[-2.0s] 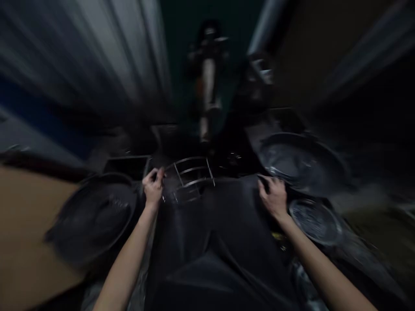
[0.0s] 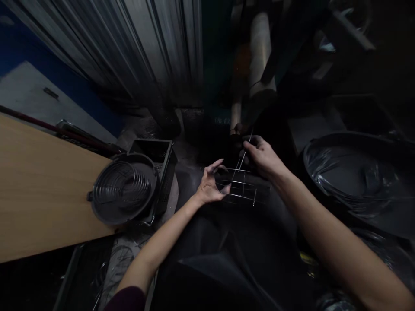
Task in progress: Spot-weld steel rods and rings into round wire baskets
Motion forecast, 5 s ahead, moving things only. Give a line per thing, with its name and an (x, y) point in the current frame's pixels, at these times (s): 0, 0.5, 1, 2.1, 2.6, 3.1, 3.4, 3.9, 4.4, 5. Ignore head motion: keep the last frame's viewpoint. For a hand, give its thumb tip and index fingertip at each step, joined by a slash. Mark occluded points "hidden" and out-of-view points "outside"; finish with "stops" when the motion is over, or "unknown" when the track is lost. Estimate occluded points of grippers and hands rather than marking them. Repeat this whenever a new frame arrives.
round wire basket: (239, 187) (239, 160) (243, 152) (237, 153) (237, 153) (237, 153) (237, 153) (237, 153) (240, 153) (235, 152)
curved steel rod: (244, 155) (248, 135) (249, 129) (248, 133) (248, 133) (248, 133) (248, 133) (248, 133) hidden hidden
curved steel rod: hidden hidden hidden hidden hidden hidden (396, 158) (290, 122) (254, 129) (249, 125)
left hand: (230, 187)/(219, 162) (233, 161)/(225, 131) (231, 151)/(225, 118) unknown
right hand: (238, 142)/(243, 140) (246, 115)/(251, 118) (244, 106)/(253, 111) (342, 167)/(342, 168) unknown

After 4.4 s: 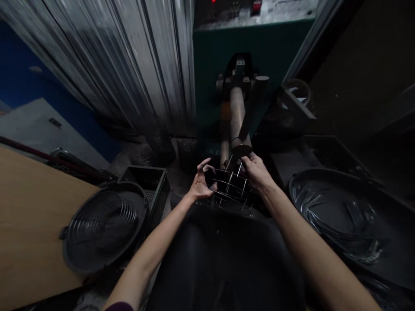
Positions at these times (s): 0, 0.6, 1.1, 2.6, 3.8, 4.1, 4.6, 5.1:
round wire basket: (230, 188) (226, 187) (229, 187) (235, 255) (234, 230) (230, 203) (231, 191) (230, 183)
left hand: (216, 184)/(209, 159) (211, 179)/(203, 155) (211, 182)/(207, 158) (239, 212)/(242, 212) (221, 227)/(222, 198) (223, 206)/(221, 187) (221, 191)/(218, 172) (221, 184)/(217, 161)
right hand: (238, 153)/(241, 155) (231, 150)/(236, 153) (235, 146)/(239, 149) (236, 185)/(229, 170) (232, 196)/(239, 196) (231, 172)/(238, 172) (230, 160)/(239, 162) (230, 158)/(239, 157)

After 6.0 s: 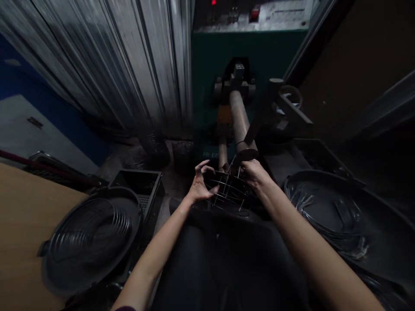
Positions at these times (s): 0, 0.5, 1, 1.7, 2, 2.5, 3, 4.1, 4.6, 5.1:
round wire basket: (230, 192) (227, 190) (227, 189) (235, 221) (252, 264) outside outside (246, 284) (242, 280) (236, 274)
left hand: (218, 186)/(207, 162) (215, 184)/(202, 159) (216, 184)/(205, 158) (247, 211)/(252, 215) (241, 213)/(239, 225) (219, 215)/(225, 207) (220, 205)/(222, 200) (224, 176)/(222, 176) (221, 176)/(219, 177) (219, 178)/(218, 179)
right hand: (232, 156)/(239, 158) (228, 155)/(233, 156) (231, 152)/(239, 153) (246, 240)/(233, 235) (298, 221)/(281, 202) (254, 227)/(241, 211) (252, 212)/(235, 196) (248, 183)/(241, 174) (247, 181)/(247, 181) (258, 195)/(255, 201)

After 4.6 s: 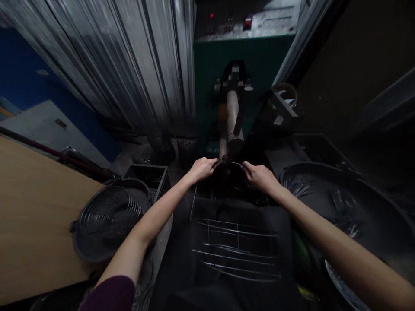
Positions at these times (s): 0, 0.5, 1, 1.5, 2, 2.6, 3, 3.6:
round wire basket: (235, 244) (230, 239) (229, 242) (219, 210) (211, 194) (203, 181) (204, 179) (204, 177)
short steel rod: hidden hidden hidden hidden hidden (236, 171) (230, 169) (229, 166)
left hand: (219, 163)/(218, 164) (218, 165)/(217, 166) (194, 216)/(199, 226) (196, 196)/(197, 204) (196, 183)/(197, 189) (188, 174)/(191, 180) (190, 171)/(193, 177) (191, 166)/(194, 174)
right hand: (242, 167)/(242, 168) (250, 178)/(249, 183) (284, 197)/(274, 194) (360, 285)/(362, 284) (350, 263)/(343, 249) (235, 170)/(238, 175) (230, 170)/(234, 173) (229, 168)/(235, 170)

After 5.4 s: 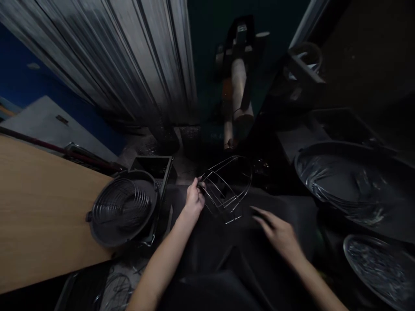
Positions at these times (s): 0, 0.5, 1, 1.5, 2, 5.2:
round wire basket: (222, 192) (214, 176) (207, 169) (202, 167) (201, 166) hidden
left hand: (195, 175)/(200, 178) (200, 166)/(204, 167) (193, 163)/(198, 164) (187, 162)/(193, 163) (187, 158)/(192, 159) unknown
right hand: (262, 219)/(261, 214) (350, 250)/(377, 268) unknown

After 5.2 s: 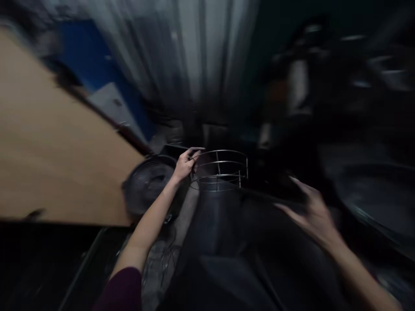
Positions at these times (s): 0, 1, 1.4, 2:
curved steel rod: hidden hidden outside (302, 162)

